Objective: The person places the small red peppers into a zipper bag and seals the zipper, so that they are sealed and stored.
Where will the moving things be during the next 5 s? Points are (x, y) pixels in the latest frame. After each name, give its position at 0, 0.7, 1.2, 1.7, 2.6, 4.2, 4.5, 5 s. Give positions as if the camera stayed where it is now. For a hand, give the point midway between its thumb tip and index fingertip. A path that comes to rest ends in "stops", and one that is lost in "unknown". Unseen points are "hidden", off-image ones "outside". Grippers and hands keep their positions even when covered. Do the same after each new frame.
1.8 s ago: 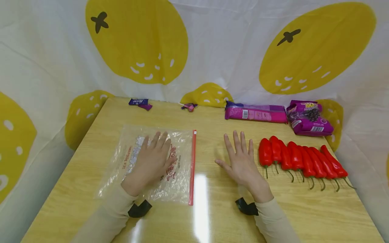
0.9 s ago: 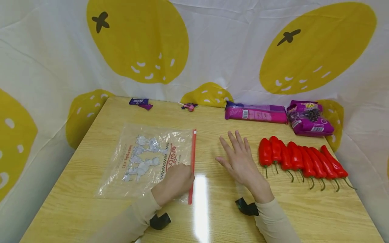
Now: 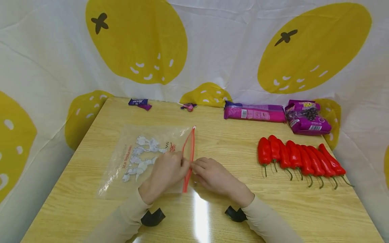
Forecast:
clear zipper bag with red seal: (150, 161) (148, 160) (153, 152) (145, 162) (143, 163) (147, 158) stops
small red pepper: (264, 151) (264, 151) (264, 151) (264, 151) (261, 152) (150, 150) stops
left hand: (180, 165) (172, 160) (167, 158) (167, 158) (168, 160) (179, 162) (175, 161) (173, 160)
right hand: (191, 172) (191, 172) (194, 172) (220, 156) (274, 173) (185, 154) (240, 147) (275, 161)

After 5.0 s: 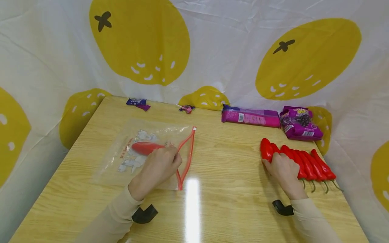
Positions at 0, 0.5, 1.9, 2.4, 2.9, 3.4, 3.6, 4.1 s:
small red pepper: (266, 151) (242, 149) hidden (137, 165) stops
small red pepper: (276, 149) (276, 149) (276, 149) (276, 149) (278, 156) (258, 156) (230, 157) (188, 152)
right hand: (271, 164) (251, 158) unknown

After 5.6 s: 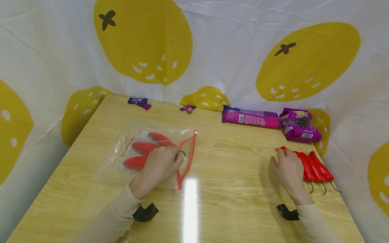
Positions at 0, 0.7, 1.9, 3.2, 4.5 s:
small red pepper: (284, 149) (286, 159) hidden (132, 173) (132, 173)
small red pepper: (301, 165) (301, 165) (301, 165) (296, 162) (188, 160)
right hand: (275, 154) (287, 171) (178, 172) (303, 173) (190, 163)

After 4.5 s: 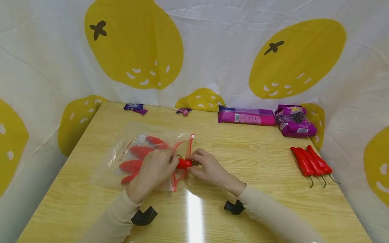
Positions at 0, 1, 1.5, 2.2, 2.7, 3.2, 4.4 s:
small red pepper: (303, 162) (303, 162) (303, 162) (299, 158) (296, 159) (233, 147) (134, 161)
right hand: (187, 166) (171, 158) (205, 152) (306, 169) (305, 168) (245, 153) (169, 162)

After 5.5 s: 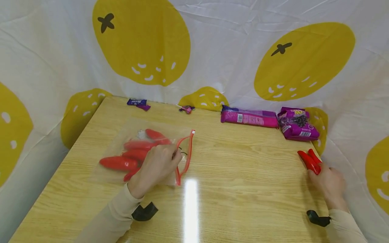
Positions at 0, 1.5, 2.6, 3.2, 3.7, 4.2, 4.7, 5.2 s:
small red pepper: (309, 163) (168, 144) (155, 142) (155, 142) (155, 142) (155, 142) hidden hidden
small red pepper: (315, 158) (315, 158) (315, 158) (316, 161) (269, 144) (195, 155) (168, 144) (160, 140)
right hand: (319, 171) (177, 149) (275, 145) (320, 169) (275, 149) (203, 156) (176, 150) (174, 152)

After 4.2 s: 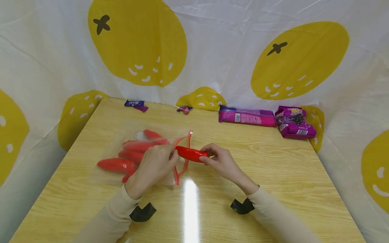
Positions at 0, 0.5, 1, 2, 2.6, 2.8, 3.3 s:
clear zipper bag with red seal: (140, 157) (140, 157) (139, 157) (140, 157) (187, 152) (203, 142) (199, 141)
small red pepper: (192, 155) (166, 144) (158, 140) (156, 140) hidden hidden hidden
left hand: (172, 158) (171, 159) (170, 158) (170, 159) (170, 157) (177, 165) (151, 119)
right hand: (201, 156) (174, 150) (172, 153) (183, 136) (221, 128) (237, 121) (259, 113)

